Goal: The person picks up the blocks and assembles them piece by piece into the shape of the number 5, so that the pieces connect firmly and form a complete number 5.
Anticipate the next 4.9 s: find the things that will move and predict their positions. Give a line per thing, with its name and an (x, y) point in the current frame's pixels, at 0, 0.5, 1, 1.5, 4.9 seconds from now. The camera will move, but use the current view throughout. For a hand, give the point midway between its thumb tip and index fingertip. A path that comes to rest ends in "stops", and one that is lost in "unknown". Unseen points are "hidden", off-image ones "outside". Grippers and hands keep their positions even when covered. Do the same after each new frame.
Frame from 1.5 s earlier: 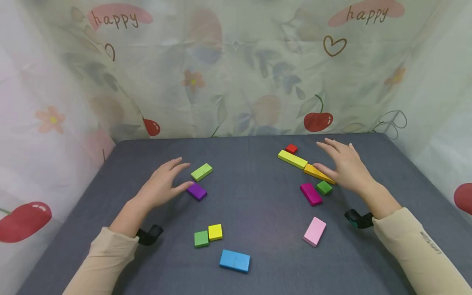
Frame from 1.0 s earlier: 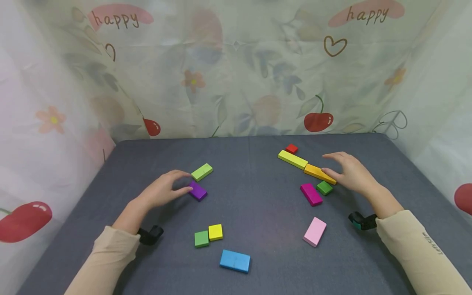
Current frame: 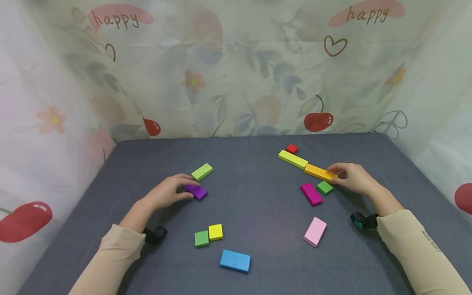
long orange block: (320, 174) (320, 174) (320, 173) (320, 173) (271, 170)
right hand: (325, 175) (325, 176) (324, 177) (326, 175) (279, 170)

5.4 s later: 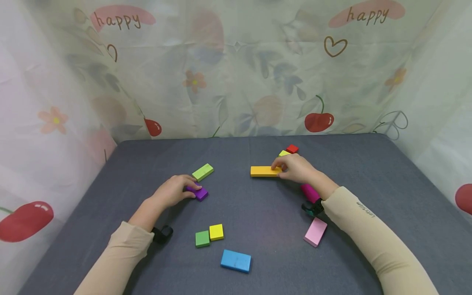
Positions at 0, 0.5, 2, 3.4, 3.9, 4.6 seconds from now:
long orange block: (266, 171) (261, 170) (258, 165) stops
purple block: (198, 192) (198, 192) (198, 192) (199, 193) (203, 192) (211, 178)
right hand: (274, 171) (269, 170) (265, 165) stops

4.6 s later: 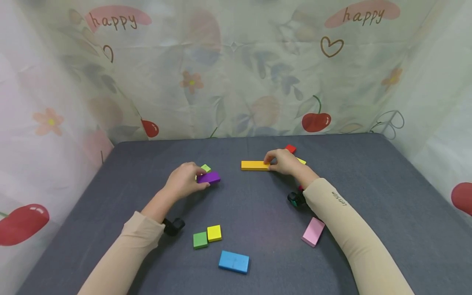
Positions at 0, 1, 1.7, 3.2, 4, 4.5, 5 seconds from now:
purple block: (209, 179) (222, 171) (228, 163) (233, 168) (233, 170) (237, 170) (238, 170)
left hand: (209, 179) (221, 171) (227, 165) (232, 172) (234, 174) (237, 173) (238, 172)

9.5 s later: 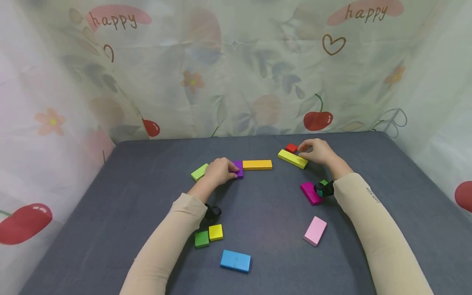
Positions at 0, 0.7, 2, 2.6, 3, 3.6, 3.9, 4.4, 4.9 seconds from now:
small red block: (291, 148) (291, 148) (289, 146) (286, 148) (284, 152) (281, 156) (279, 158) (278, 163) (278, 164)
right hand: (296, 153) (291, 149) (289, 147) (287, 149) (285, 152) (282, 157) (281, 159) (281, 162) (280, 163)

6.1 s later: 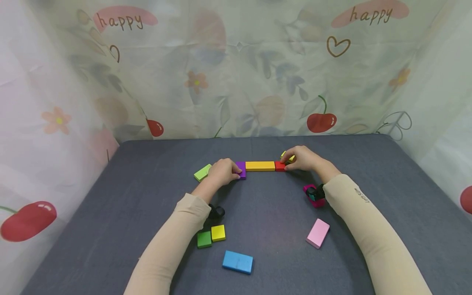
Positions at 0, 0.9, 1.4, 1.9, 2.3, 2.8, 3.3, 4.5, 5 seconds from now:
left hand: (241, 172) (241, 172) (241, 173) (241, 172) (241, 170) (226, 162) (208, 169) (203, 173) (205, 172)

